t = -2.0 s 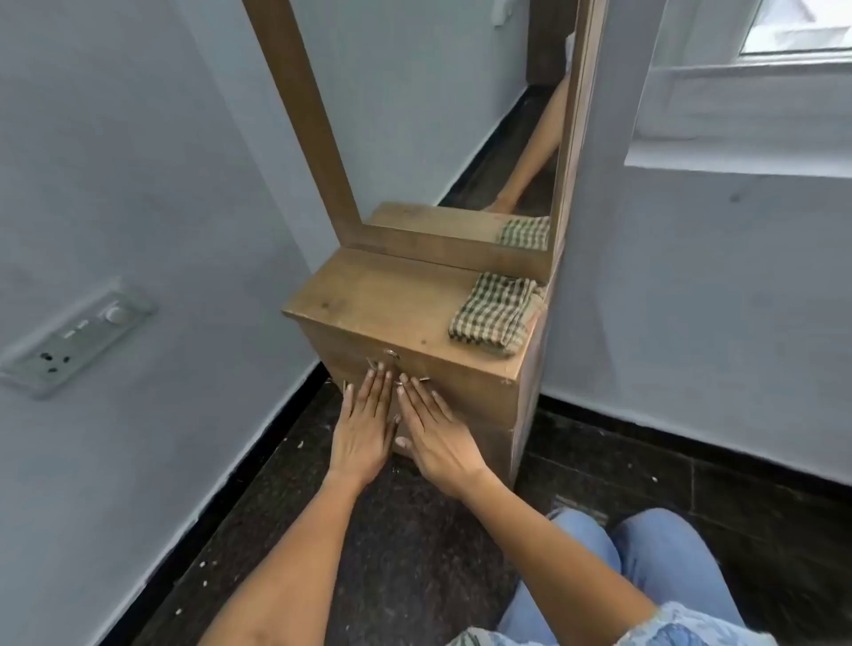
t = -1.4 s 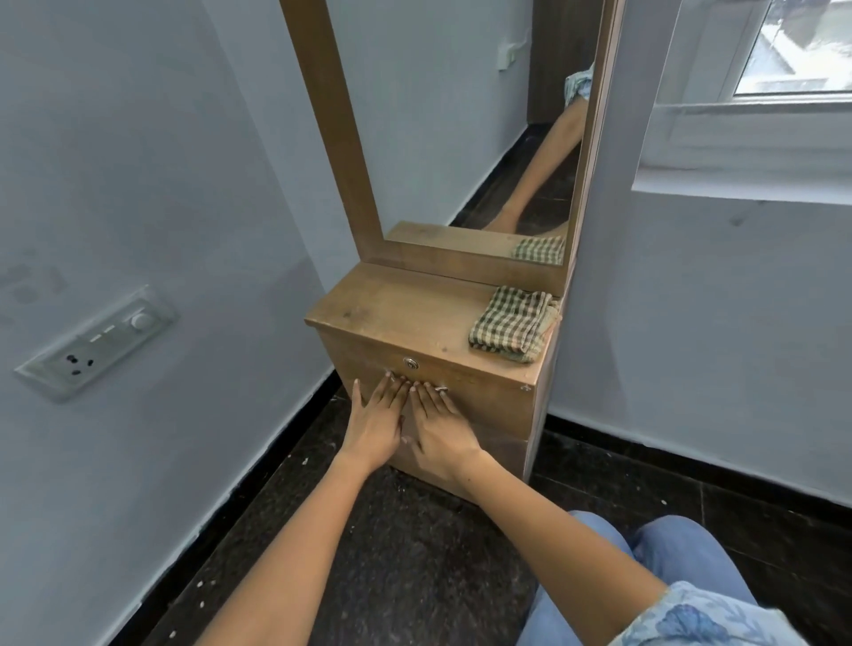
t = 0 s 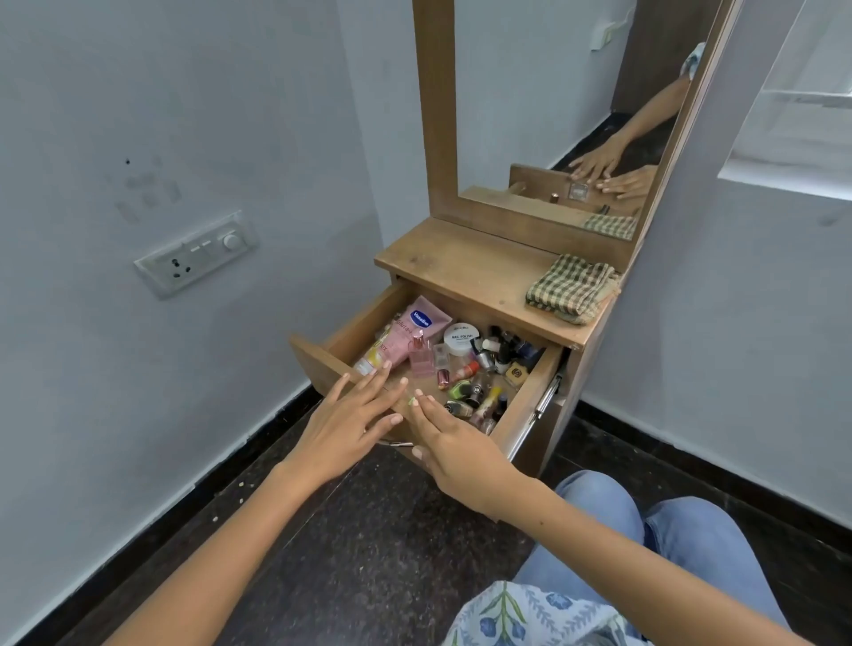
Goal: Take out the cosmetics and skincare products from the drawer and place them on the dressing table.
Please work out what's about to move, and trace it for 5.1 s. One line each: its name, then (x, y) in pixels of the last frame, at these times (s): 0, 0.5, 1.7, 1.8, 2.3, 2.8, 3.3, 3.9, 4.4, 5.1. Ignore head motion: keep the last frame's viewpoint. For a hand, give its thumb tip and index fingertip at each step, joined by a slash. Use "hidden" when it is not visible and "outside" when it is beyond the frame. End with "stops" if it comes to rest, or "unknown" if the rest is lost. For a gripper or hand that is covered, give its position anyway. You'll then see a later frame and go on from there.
wooden drawer: (429, 381) (420, 396) (420, 404) stops
pink perfume bottle: (421, 356) (421, 356) (421, 356) (419, 328) (407, 336) (396, 314) (392, 320) (420, 280) (450, 224) (461, 209)
clear perfume bottle with pink cap: (442, 365) (442, 365) (442, 365) (442, 365) (442, 365) (422, 362) (425, 364) (463, 257) (482, 238) (480, 220)
left hand: (400, 414)/(405, 374) (384, 440)/(389, 395) (413, 380)/(399, 324) (413, 379)/(405, 326) (409, 371)/(412, 335) (406, 349)/(395, 323) (406, 348)/(389, 322) (424, 304)/(400, 282) (451, 240)/(426, 222) (458, 227)/(453, 221)
right hand: (415, 442)/(411, 391) (395, 477)/(395, 418) (462, 366)/(455, 366) (459, 366)/(451, 366) (457, 369)/(447, 369) (460, 374)/(426, 379) (444, 377)/(424, 371) (469, 283)/(470, 257) (484, 264)/(486, 245) (476, 244)/(482, 234)

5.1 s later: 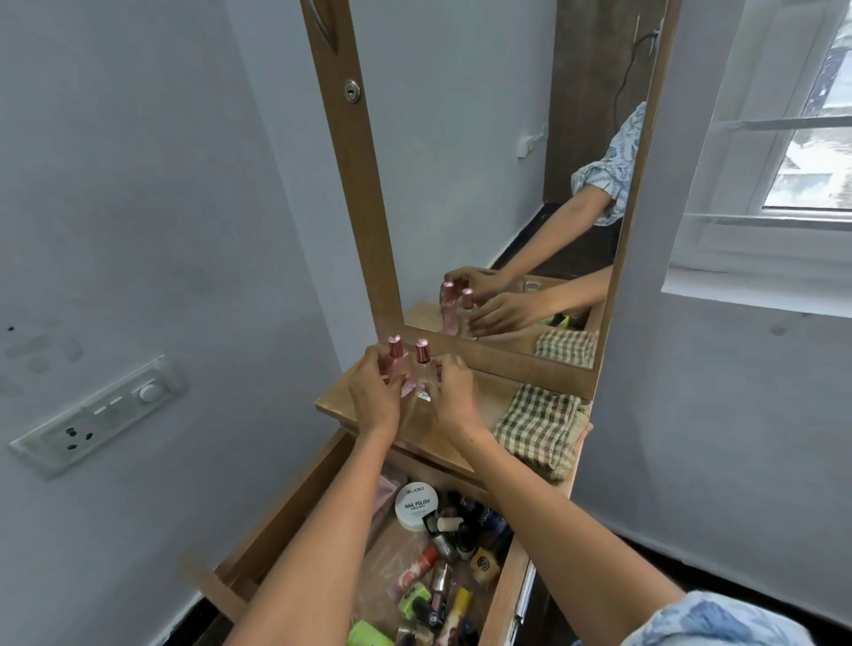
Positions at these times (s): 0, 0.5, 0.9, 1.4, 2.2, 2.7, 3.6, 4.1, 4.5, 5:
green nail polish bottle: (417, 602) (417, 602) (417, 602) (417, 602) (420, 608) (413, 579) (374, 544) (393, 506) (431, 411) (428, 410)
beige nail polish with tall black cap: (413, 637) (413, 637) (413, 637) (413, 637) (413, 637) (413, 637) (408, 645) (456, 498) (470, 425) (464, 417)
left hand: (405, 366)/(398, 362) (404, 361)/(396, 352) (401, 371)/(391, 356) (411, 428)/(394, 411) (388, 547)/(389, 529) (419, 618)/(409, 563) (391, 562)/(376, 542) (415, 519)/(395, 502) (450, 418)/(428, 415) (443, 416)/(426, 405)
right hand: (427, 382)/(433, 369) (431, 367)/(436, 361) (443, 369)/(440, 371) (438, 422)/(436, 405) (440, 632)/(416, 605) (429, 569)/(418, 558) outside/(389, 638) (466, 498)/(454, 478) (472, 422)/(473, 415) (463, 423)/(461, 405)

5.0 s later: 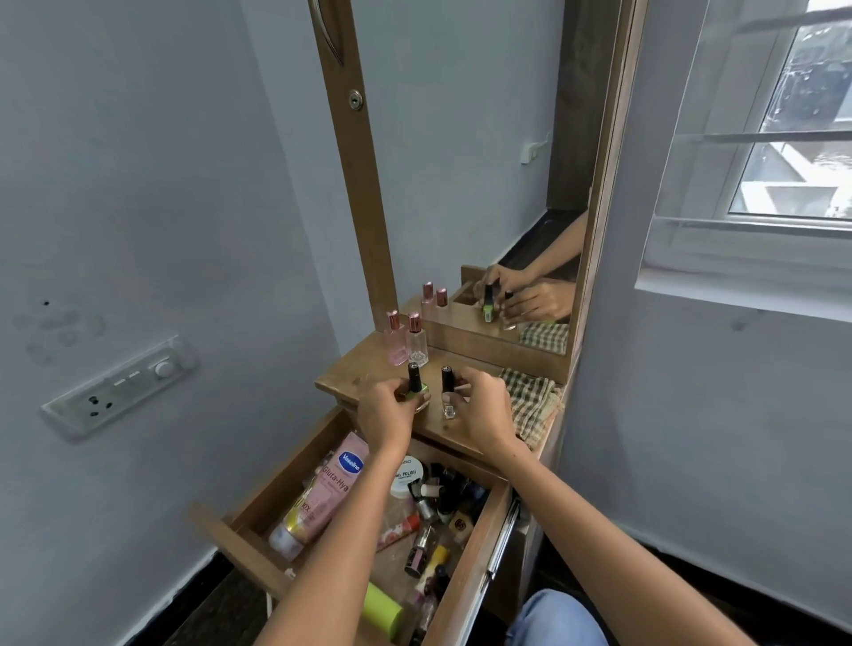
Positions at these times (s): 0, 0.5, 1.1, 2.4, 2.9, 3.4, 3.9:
green nail polish bottle: (417, 386) (417, 378) (419, 361) stops
beige nail polish with tall black cap: (449, 393) (440, 381) (436, 360) stops
dark red nail polish with black cap: (439, 581) (439, 581) (439, 581) (439, 581) (439, 581) (438, 576) (414, 522)
left hand: (429, 392)/(415, 382) (420, 384)/(408, 378) (417, 364)/(412, 367) (405, 536)/(413, 523) (411, 537)/(416, 517) (406, 524)/(400, 482) (417, 544)/(416, 507)
right hand: (447, 398)/(446, 382) (437, 389)/(439, 382) (439, 362)/(441, 352) (433, 532)/(418, 530) (425, 571)/(426, 548) (438, 547)/(432, 542) (421, 505)/(425, 496)

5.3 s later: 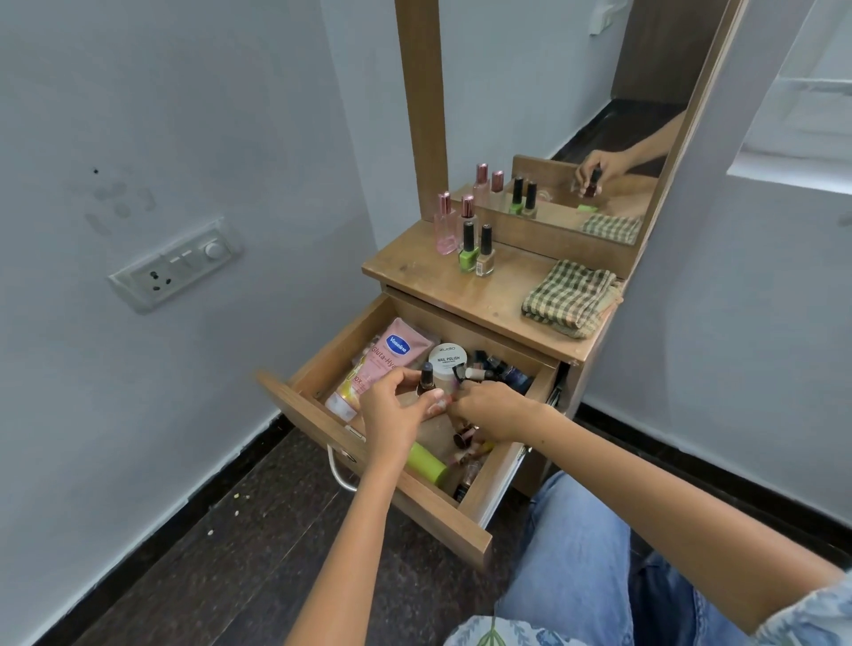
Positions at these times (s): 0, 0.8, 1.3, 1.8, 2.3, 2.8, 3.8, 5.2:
dark red nail polish with black cap: (426, 382) (446, 343) (462, 270) (471, 265) stops
pale nail polish with wide black cap: (465, 436) (508, 288) (504, 265) (501, 260) (493, 263) stops
peach nail polish with wide black cap: (466, 481) (466, 481) (466, 481) (466, 481) (466, 481) (466, 481) (466, 481) (465, 461)
yellow lip balm tube: (473, 453) (473, 453) (473, 453) (473, 453) (473, 453) (473, 453) (448, 371) (431, 402)
left hand: (442, 391)/(425, 375) (462, 353)/(450, 340) (479, 280)/(466, 268) (482, 277)/(474, 262) (466, 290)/(456, 273) (452, 378)/(455, 362) (435, 375)/(432, 368) (442, 417)/(436, 403)
right hand: (471, 428)/(456, 416) (504, 291)/(505, 276) (504, 273)/(507, 259) (502, 270)/(507, 258) (495, 285)/(504, 272) (482, 379)/(465, 367) (455, 395)/(456, 375) (470, 439)/(465, 438)

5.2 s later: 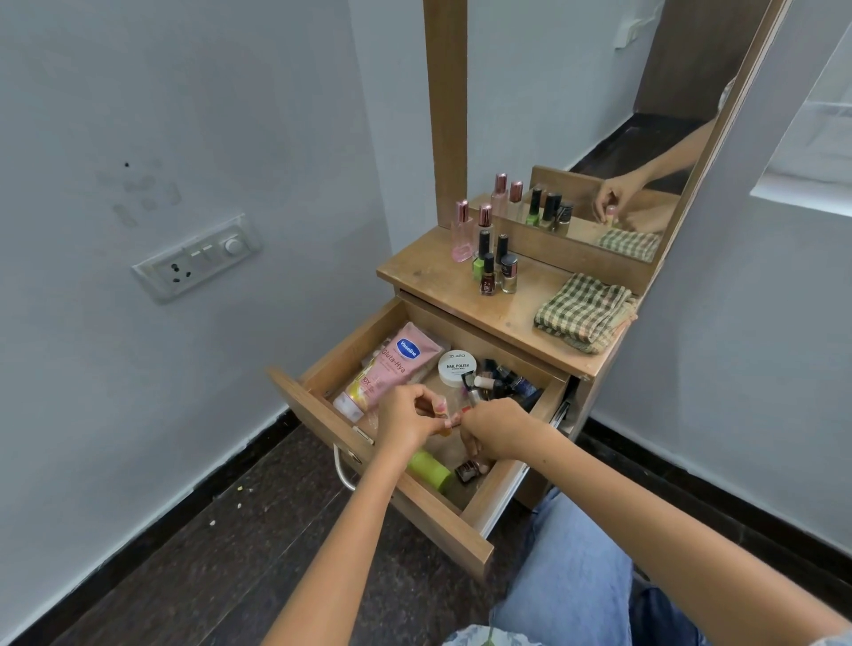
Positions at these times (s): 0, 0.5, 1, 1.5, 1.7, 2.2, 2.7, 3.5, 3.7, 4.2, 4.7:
peach nail polish with wide black cap: (470, 470) (476, 421) (497, 397) (501, 392) (504, 391) (504, 394) (497, 358) (513, 288) stops
nail polish with white-labelled cap: (481, 382) (481, 382) (481, 382) (481, 382) (478, 385) (467, 386) (462, 350) (489, 291) stops
yellow lip balm tube: (439, 409) (446, 420) (471, 450) stops
left hand: (449, 424)/(444, 410) (446, 435)/(451, 425) (452, 426)/(456, 404) (469, 394)/(471, 370) (468, 392)/(470, 377) (466, 402)/(457, 386) (469, 360)/(459, 340) (498, 303)/(487, 290) (499, 298)/(486, 285) (487, 322)/(475, 295) (475, 395)/(476, 377)
right hand: (476, 448)/(470, 446) (488, 430)/(486, 418) (492, 413)/(497, 396) (493, 404)/(499, 385) (501, 404)/(503, 383) (498, 404)/(505, 382) (491, 363)/(497, 346) (512, 296)/(523, 291) (510, 295)/(523, 290) (520, 317)/(520, 301) (504, 394)/(495, 376)

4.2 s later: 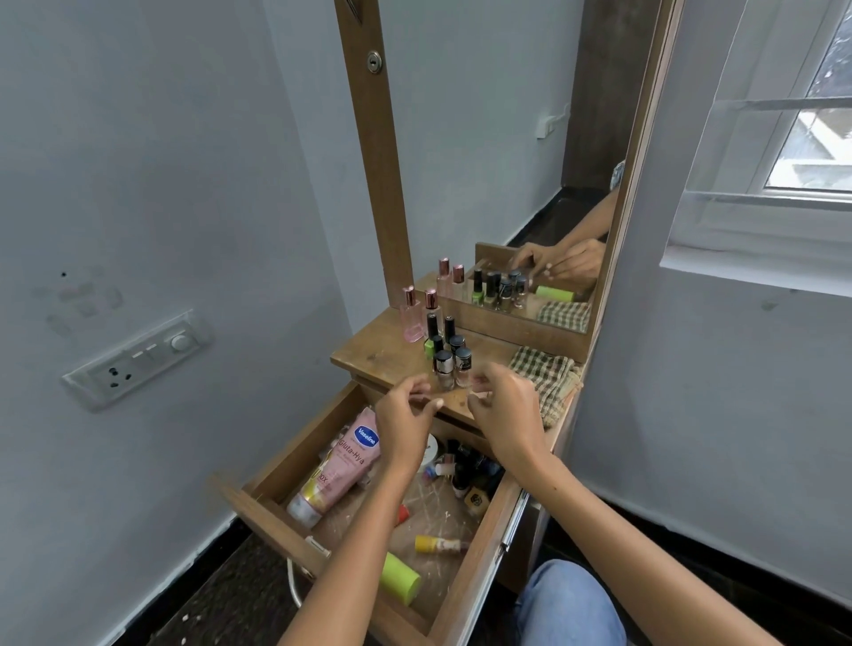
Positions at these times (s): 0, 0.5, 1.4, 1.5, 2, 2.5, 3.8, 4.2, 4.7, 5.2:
lilac nail polish with black cap: (439, 470) (438, 470) (427, 473) (424, 479) (415, 470) (411, 467) (434, 374) (441, 377) stops
dark nail polish with white cap: hidden hidden (454, 498) (454, 498) (448, 506) (446, 455) (462, 377) stops
left hand: (442, 403)/(428, 376) (437, 482)/(437, 462) (439, 487)/(428, 459) (436, 490)/(422, 460) (427, 483)/(407, 456) (427, 477)/(406, 452) (447, 388)/(434, 370) (451, 390)/(436, 374) (443, 399)/(424, 377) (475, 497)/(481, 481)
right hand: (473, 397)/(471, 381) (466, 477)/(457, 458) (473, 465)/(453, 459) (469, 479)/(453, 474) (449, 487)/(438, 475) (447, 448)/(451, 433) (462, 381)/(466, 372) (464, 383)/(466, 374) (462, 397)/(471, 377) (491, 465)/(478, 456)

